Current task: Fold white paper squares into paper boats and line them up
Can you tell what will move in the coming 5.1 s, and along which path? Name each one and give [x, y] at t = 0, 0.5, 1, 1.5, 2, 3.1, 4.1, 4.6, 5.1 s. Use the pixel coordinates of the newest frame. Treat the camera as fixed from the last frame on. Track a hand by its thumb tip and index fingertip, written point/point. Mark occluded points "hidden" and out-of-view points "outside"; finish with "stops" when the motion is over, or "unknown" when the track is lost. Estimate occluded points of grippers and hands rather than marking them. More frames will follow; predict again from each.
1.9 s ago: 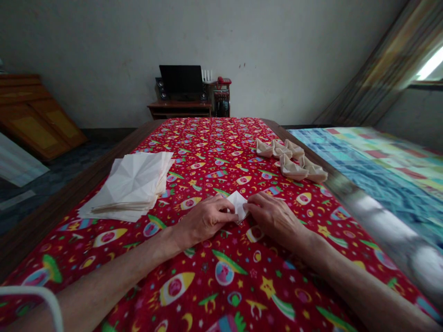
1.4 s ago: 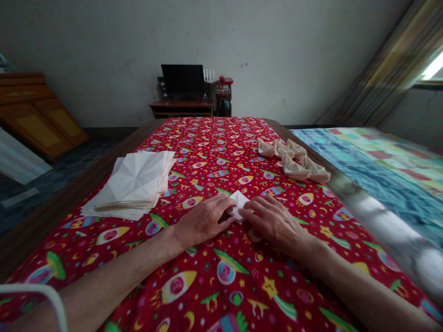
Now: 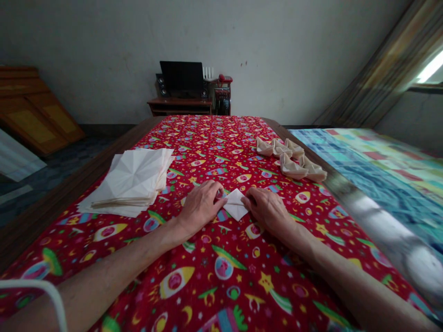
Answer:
left hand: [226, 199]/[223, 194] [227, 215]/[242, 208] [221, 213]/[231, 210] [216, 200]/[223, 202] [233, 195]/[226, 205] [226, 200]/[230, 183] [222, 212]/[232, 208] [226, 204]/[226, 206] [226, 205]/[222, 204]
right hand: [245, 199]/[249, 202] [246, 198]/[249, 202] [252, 217]/[244, 214] [257, 214]/[250, 216] [237, 211]/[238, 208] [247, 201]/[250, 202] [247, 218]/[239, 214] [244, 211]/[237, 208] [241, 198]/[244, 203]

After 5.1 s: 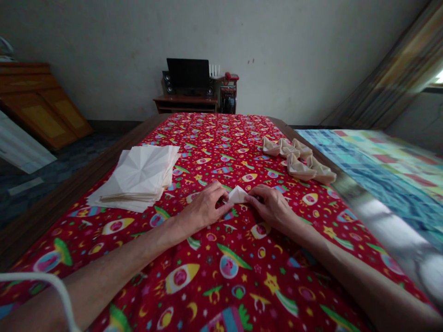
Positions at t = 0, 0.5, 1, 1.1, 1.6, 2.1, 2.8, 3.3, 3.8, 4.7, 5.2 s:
left hand: [232, 204]/[227, 203] [228, 198]/[226, 203] [227, 199]/[224, 205] [226, 196]/[223, 204] [237, 209]/[246, 201] [237, 220]/[245, 202] [224, 211]/[227, 199] [220, 203]/[228, 197] [218, 199]/[229, 189] [235, 194]/[240, 182] [234, 198]/[240, 191]
right hand: [247, 198]/[249, 202] [247, 196]/[250, 203] [247, 197]/[250, 201] [247, 196]/[250, 200] [246, 197]/[250, 202] [247, 210]/[240, 208] [258, 213]/[250, 206] [243, 204]/[239, 205] unknown

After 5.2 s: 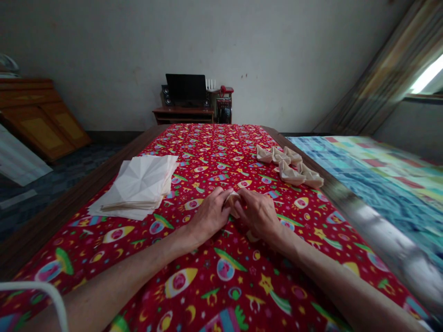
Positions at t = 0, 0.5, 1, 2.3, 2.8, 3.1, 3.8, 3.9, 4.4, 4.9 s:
white folded paper boat: [233, 200] [235, 205] [235, 208] [236, 207] [236, 207] [235, 207] [237, 197] [236, 201] [231, 209] [231, 210]
left hand: [230, 204]/[235, 197] [228, 203]/[236, 197] [230, 209]/[234, 207] [233, 204]/[226, 208] [233, 202]/[223, 207] [229, 204]/[221, 205] [233, 204]/[230, 200] [227, 201]/[229, 200] [230, 207]/[228, 210] [226, 210]/[223, 213]
right hand: [237, 202]/[239, 203] [241, 203]/[243, 206] [248, 213]/[242, 209] [243, 204]/[245, 210] [240, 205]/[246, 208] [241, 206]/[247, 210] [236, 208]/[240, 214] [233, 210]/[237, 218] [239, 211]/[239, 213] [240, 213]/[240, 216]

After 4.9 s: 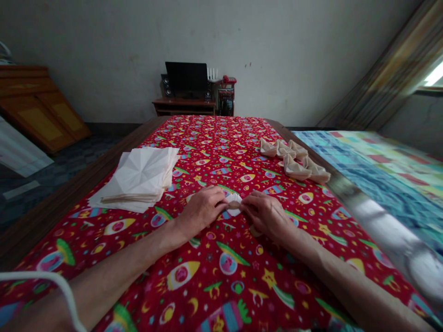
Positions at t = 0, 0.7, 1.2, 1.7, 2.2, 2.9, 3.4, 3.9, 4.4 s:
white folded paper boat: [234, 204] [233, 203] [233, 204] [233, 204] [238, 207] [238, 202] [235, 191] [235, 197] [242, 199]
left hand: [228, 204]/[226, 207] [227, 198]/[222, 201] [227, 200]/[222, 200] [230, 192]/[225, 197] [234, 198]/[232, 201] [233, 190]/[230, 196] [215, 182]/[214, 187] [219, 193]/[229, 189] [239, 220]/[244, 201]
right hand: [243, 207]/[243, 210] [241, 201]/[245, 206] [237, 201]/[246, 205] [242, 206]/[247, 208] [242, 199]/[243, 199] [248, 192]/[246, 196] [259, 188]/[259, 194] [257, 194]/[259, 199] [256, 197]/[254, 196]

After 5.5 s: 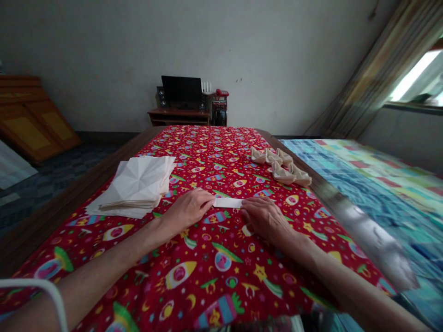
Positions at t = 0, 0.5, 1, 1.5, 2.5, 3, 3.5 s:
white folded paper boat: [228, 203] [227, 201] [227, 198] [224, 203] [232, 210] [232, 212] [229, 206]
left hand: [213, 202]/[218, 201] [215, 198]/[219, 196] [220, 191]/[218, 181] [222, 198]/[226, 191] [230, 207]/[237, 192] [234, 202]/[235, 188] [233, 198]/[229, 186]
right hand: [245, 211]/[239, 210] [241, 205]/[241, 204] [241, 205]/[242, 210] [234, 207]/[235, 207] [239, 207]/[241, 211] [237, 207]/[242, 212] [235, 207]/[229, 206]

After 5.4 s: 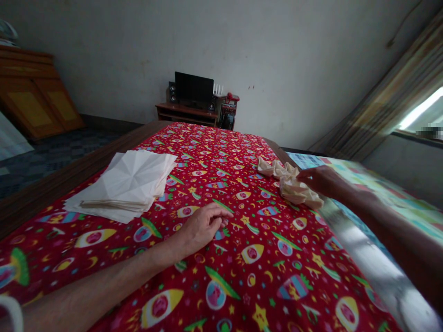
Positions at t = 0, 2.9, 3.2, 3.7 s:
left hand: [220, 220]/[234, 220] [220, 213]/[234, 211] [202, 197]/[216, 198] [187, 202]/[199, 205]
right hand: [303, 178]/[298, 180] [287, 186]/[285, 193] [246, 210]/[253, 219] [306, 201]/[300, 196]

